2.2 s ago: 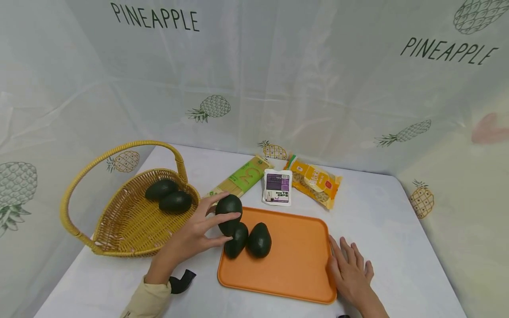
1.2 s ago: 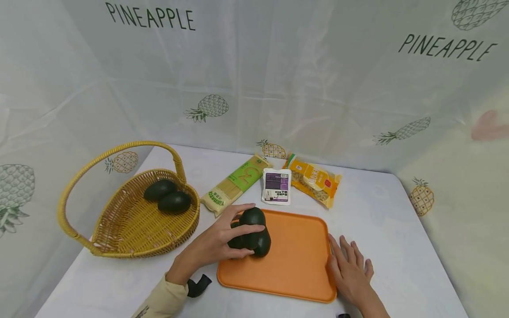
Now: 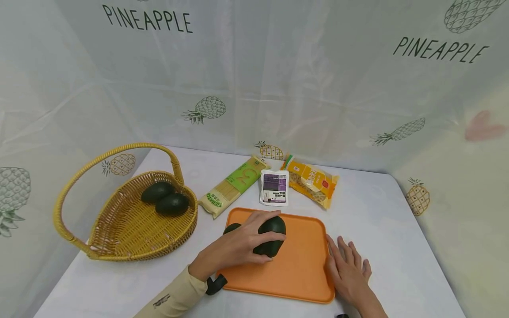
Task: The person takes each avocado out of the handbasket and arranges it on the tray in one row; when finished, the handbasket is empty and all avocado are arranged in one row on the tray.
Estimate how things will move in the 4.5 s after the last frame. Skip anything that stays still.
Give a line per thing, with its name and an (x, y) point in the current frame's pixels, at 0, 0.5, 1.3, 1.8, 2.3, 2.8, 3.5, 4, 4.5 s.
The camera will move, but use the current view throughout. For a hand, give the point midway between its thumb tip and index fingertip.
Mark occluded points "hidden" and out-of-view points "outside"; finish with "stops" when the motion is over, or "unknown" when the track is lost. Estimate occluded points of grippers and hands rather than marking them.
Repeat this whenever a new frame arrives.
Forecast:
dark green avocado: (273, 237) (279, 240) (283, 244) stops
left hand: (281, 254) (286, 258) (290, 262) (291, 265) (289, 267) (289, 266) (289, 262) (284, 256) (255, 240)

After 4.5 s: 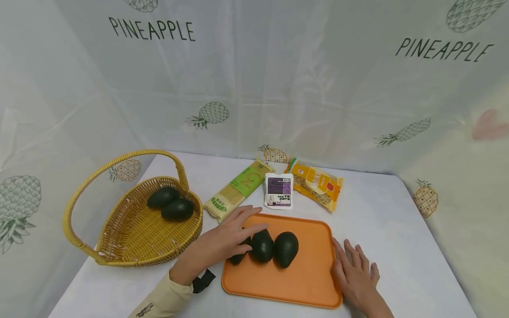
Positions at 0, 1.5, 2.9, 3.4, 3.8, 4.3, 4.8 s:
dark green avocado: (178, 210) (181, 209) (177, 218) (177, 215) (179, 211) (190, 209) (209, 216)
left hand: (260, 244) (183, 219) (180, 222) (179, 220) (180, 216) (188, 215) (207, 225)

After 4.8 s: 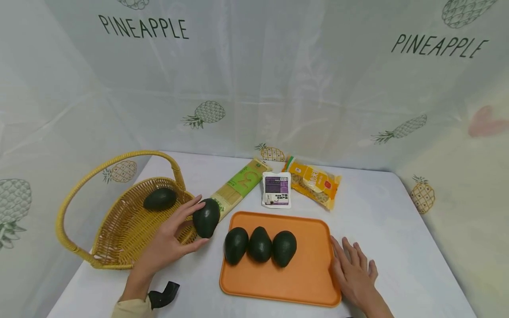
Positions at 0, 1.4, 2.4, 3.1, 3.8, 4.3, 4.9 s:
dark green avocado: (206, 217) (251, 231) (282, 242) (301, 247) (312, 245) (311, 247) (309, 249)
left hand: (204, 226) (257, 247) (293, 260) (313, 264) (322, 262) (320, 261) (318, 265)

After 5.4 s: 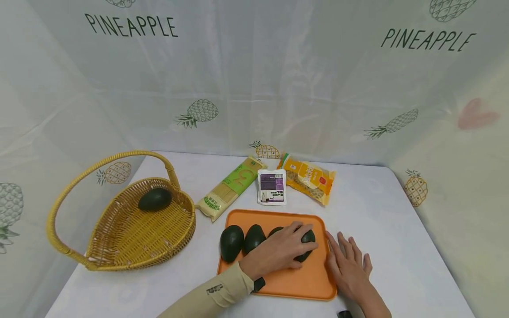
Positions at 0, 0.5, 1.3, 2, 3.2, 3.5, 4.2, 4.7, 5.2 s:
left hand: (315, 260) (316, 260) (315, 258) (316, 257) (249, 216) (239, 213) (207, 204) (173, 201) (167, 200)

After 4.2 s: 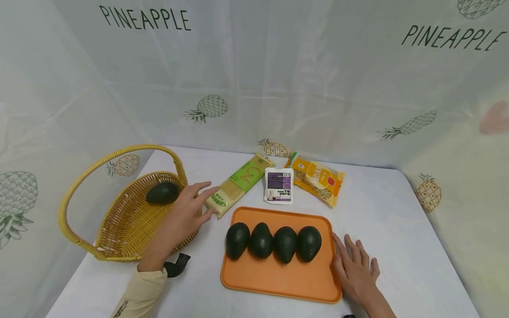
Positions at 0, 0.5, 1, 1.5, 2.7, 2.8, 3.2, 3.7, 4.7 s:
left hand: (214, 201) (180, 197) (175, 195) (168, 205) (167, 207) (167, 207) (165, 208) (164, 208) (175, 209)

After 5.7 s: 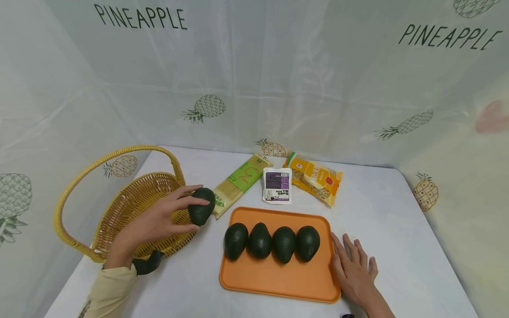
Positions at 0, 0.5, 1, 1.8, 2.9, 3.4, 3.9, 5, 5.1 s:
dark green avocado: (201, 206) (212, 205) (219, 207) (242, 212) (262, 221) (278, 223) (293, 230) (324, 244) (327, 245)
left hand: (200, 221) (210, 220) (219, 224) (244, 230) (265, 239) (280, 243) (298, 249) (332, 261) (335, 262)

